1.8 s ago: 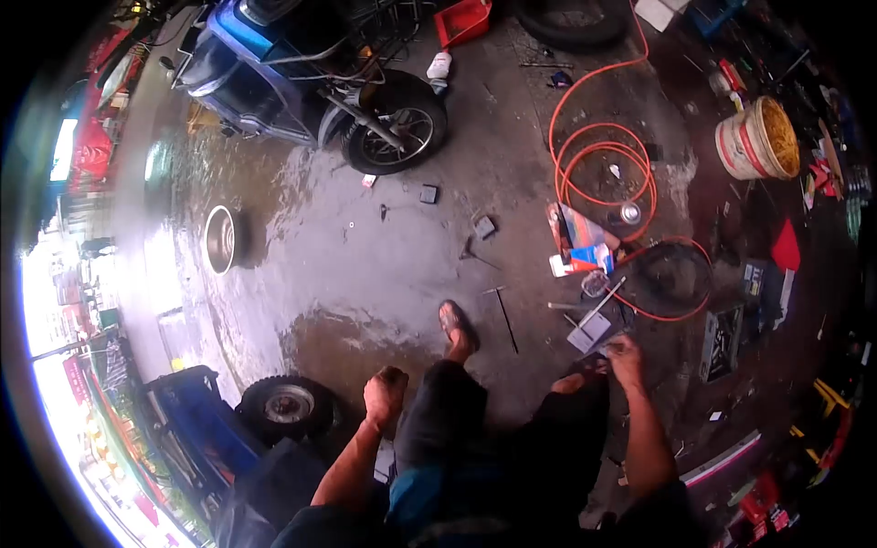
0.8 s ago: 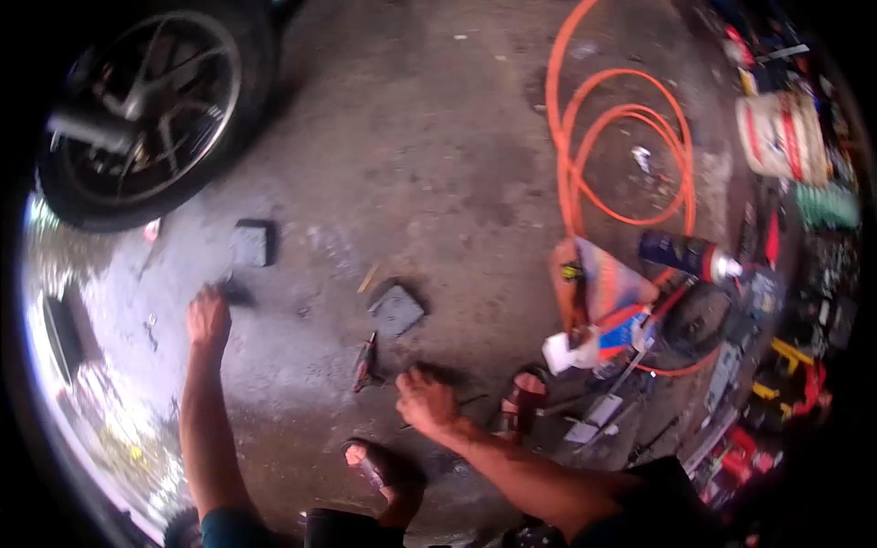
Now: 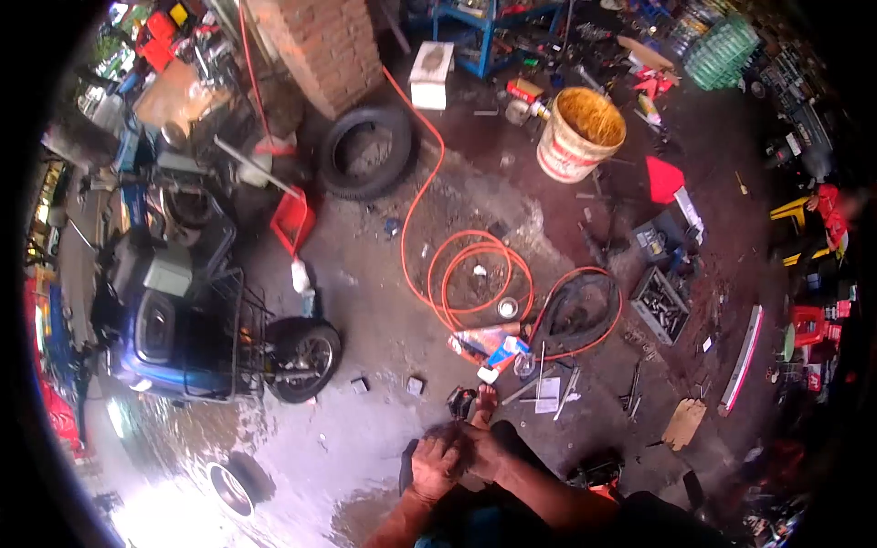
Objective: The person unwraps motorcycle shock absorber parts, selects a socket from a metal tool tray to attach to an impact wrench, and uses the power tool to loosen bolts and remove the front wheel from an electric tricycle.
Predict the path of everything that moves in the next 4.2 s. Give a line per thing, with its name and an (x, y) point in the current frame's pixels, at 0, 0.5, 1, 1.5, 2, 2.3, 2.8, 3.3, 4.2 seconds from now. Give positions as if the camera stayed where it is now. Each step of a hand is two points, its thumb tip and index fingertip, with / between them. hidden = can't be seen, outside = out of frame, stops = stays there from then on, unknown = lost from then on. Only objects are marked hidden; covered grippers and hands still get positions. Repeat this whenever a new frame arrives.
small hammer: (462, 408) (507, 238) (476, 127) outside outside hidden hidden hidden hidden
small dark hand tool: (404, 378) (486, 235) (463, 68) outside outside hidden hidden hidden hidden
left hand: (463, 457)/(465, 440) (473, 329)/(465, 298) (454, 152)/(453, 159) outside outside outside outside (587, 29)/(587, 32) (673, 91)/(671, 93)
right hand: (459, 426)/(447, 429) (483, 258)/(463, 262) (475, 132)/(470, 137) (626, 173)/(623, 174) (627, 152)/(628, 161) (580, 118)/(583, 123) (506, 82)/(508, 90) (529, 137)/(521, 147) (570, 205)/(558, 192)

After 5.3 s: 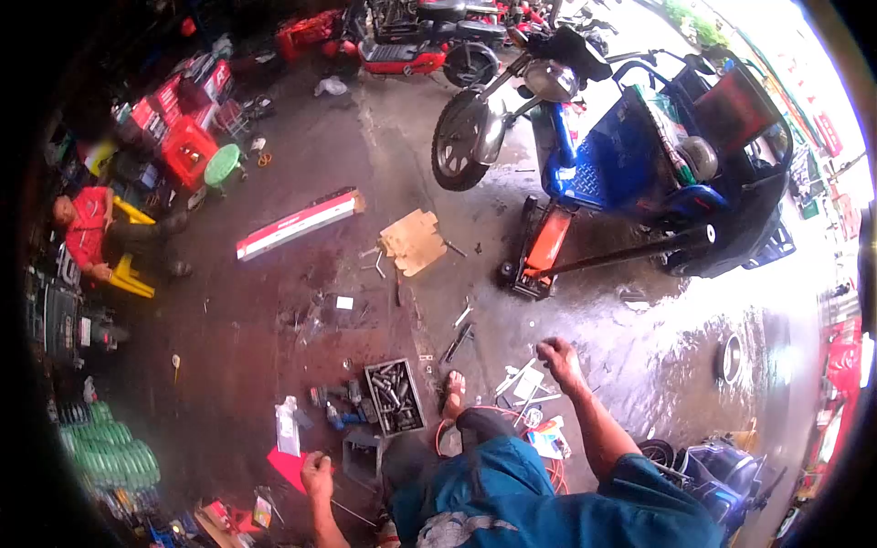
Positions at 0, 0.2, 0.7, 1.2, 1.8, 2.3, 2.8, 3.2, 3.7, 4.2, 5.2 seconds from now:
left hand: (329, 461)/(325, 459) (324, 448)/(322, 448) (265, 340)/(264, 343) (263, 346)/(263, 350) (338, 356)/(342, 362) (386, 314)/(391, 319) (257, 337)/(263, 343) (190, 348)/(195, 353) (156, 387)/(160, 390) (134, 394)/(137, 395) (104, 414)/(108, 417)
right hand: (542, 348)/(542, 350) (534, 335)/(535, 338) (472, 288)/(476, 292) (355, 185)/(359, 190) (247, 255)/(250, 256) (228, 324)/(233, 323) (224, 330)/(224, 343) (147, 327)/(155, 328) (138, 375)/(145, 375) (113, 386)/(118, 388) (88, 401)/(91, 401)

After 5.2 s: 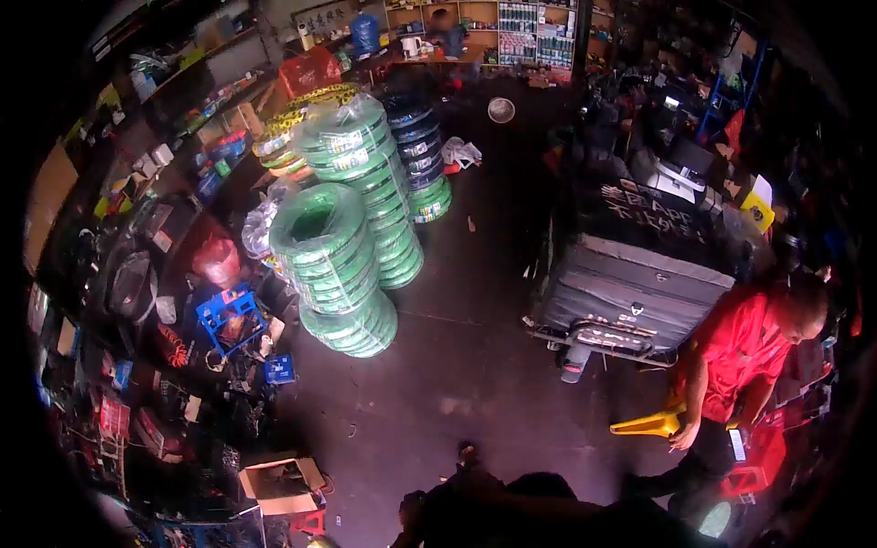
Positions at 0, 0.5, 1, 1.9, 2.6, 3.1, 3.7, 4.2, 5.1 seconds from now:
left hand: (430, 498)/(425, 499) (427, 460)/(426, 460) (462, 379)/(458, 381) (640, 224)/(647, 212) (581, 499)/(585, 496) outside outside outside unknown
right hand: (453, 493)/(454, 489) (472, 439)/(473, 440) (510, 396)/(510, 400) (541, 494)/(537, 494) outside outside outside outside outside

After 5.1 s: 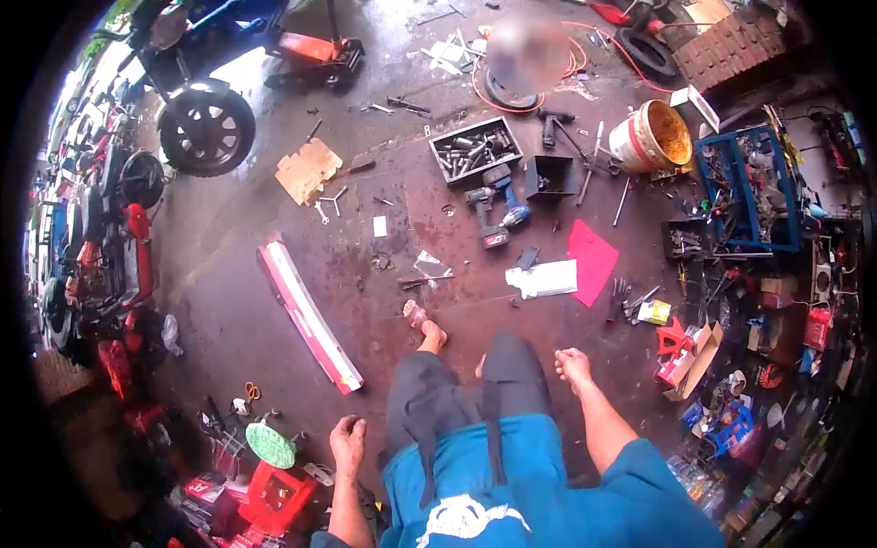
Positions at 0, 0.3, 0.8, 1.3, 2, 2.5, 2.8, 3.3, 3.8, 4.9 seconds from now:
grey cordless impact wrench: (485, 215) (485, 215) (485, 204) (393, 241) (399, 191) (411, 143) (372, 121) (377, 119) (376, 117) (382, 122)
large dark socket: hidden hidden (490, 145) (490, 145) (490, 145) (490, 145) (490, 145) (491, 143) (521, 132) (449, 156)
left hand: (363, 423)/(362, 419) (398, 328)/(397, 327) (435, 278)/(432, 276) (407, 247)/(397, 249) (428, 192)/(414, 182) (427, 144)/(424, 140) (392, 133)/(392, 130) (388, 125)/(387, 120) (385, 120)/(383, 116) (395, 129)/(393, 123)
right hand: (557, 351)/(557, 354) (495, 274)/(505, 272) (475, 224)/(490, 218) (410, 267)/(420, 255) (417, 133)/(403, 146) (447, 101)/(434, 110) (491, 147)/(500, 141) (489, 146)/(496, 133) (511, 127)/(519, 130) (475, 148)/(478, 144)

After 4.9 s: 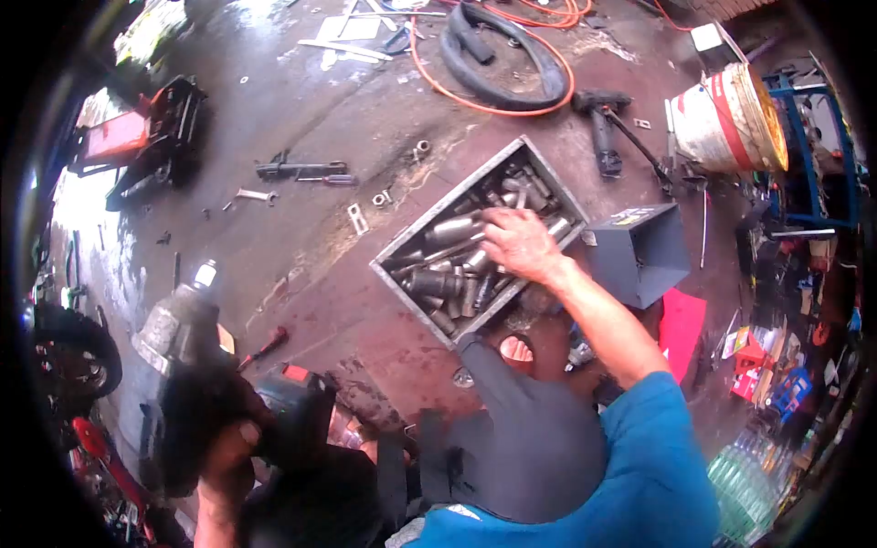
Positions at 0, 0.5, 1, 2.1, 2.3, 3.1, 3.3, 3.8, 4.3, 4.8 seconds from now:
grey cordless impact wrench: (203, 397) (196, 417) (199, 407) (204, 411) (196, 416) (205, 418) (205, 418) (209, 410) (213, 407) (215, 416)
large dark socket: (433, 284) (433, 284) (433, 284) (433, 284) (433, 284) (433, 284) (433, 284) (433, 284) (423, 281) (477, 218)
deep steel socket: hidden hidden hidden hidden hidden (506, 204) (514, 184) (512, 167) stops
left hand: (247, 433)/(234, 369) (249, 454)/(220, 380) (245, 450)/(227, 386) (256, 457)/(244, 398) (254, 458)/(236, 398) (253, 452)/(241, 401) (255, 450)/(238, 398) (263, 450)/(237, 391) (269, 444)/(234, 384) (268, 462)/(240, 399)
right hand: (489, 246)/(491, 230) (485, 198)/(495, 180) (543, 240)/(534, 221) (500, 245)/(482, 236) (515, 245)/(508, 237) (517, 225)/(504, 214) (537, 204)/(533, 186) (508, 268)/(516, 241) (443, 307)/(450, 290) (513, 222)/(513, 204)

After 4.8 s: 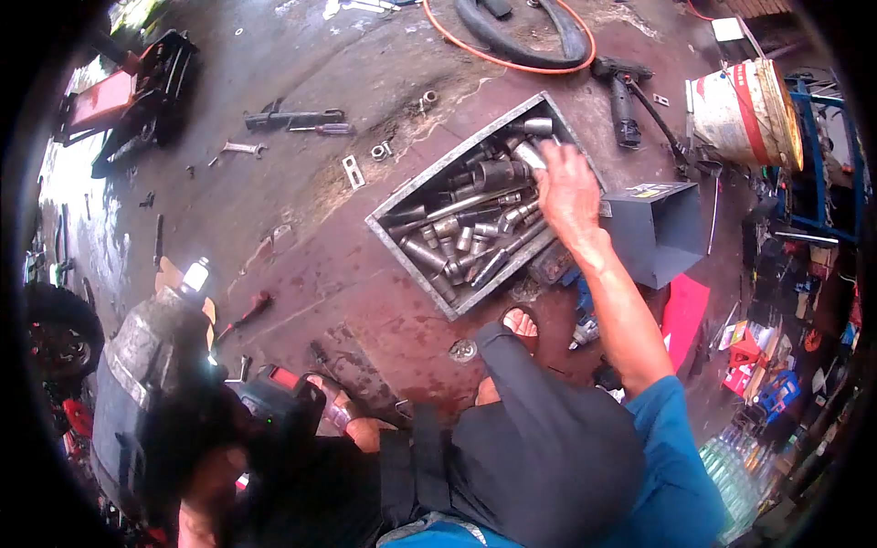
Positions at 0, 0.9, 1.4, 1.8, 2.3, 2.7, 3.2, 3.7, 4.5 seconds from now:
grey cordless impact wrench: (178, 404) (184, 385) (186, 387) (186, 392) (186, 410) (187, 419) (193, 420) (189, 414) (194, 419)
left hand: (240, 462)/(208, 381) (251, 453)/(221, 376) (248, 450)/(220, 370) (253, 456)/(222, 374) (248, 465)/(218, 384) (247, 480)/(213, 396) (253, 490)/(217, 410) (258, 480)/(224, 400) (266, 474)/(231, 393)
right hand: (530, 182)/(531, 162) (471, 274)/(467, 244) (435, 260)/(438, 218) (436, 234)/(438, 201) (470, 169)/(500, 134) (478, 178)/(482, 154) (468, 182)/(473, 167) (463, 205)/(467, 193) (474, 232)/(468, 215)

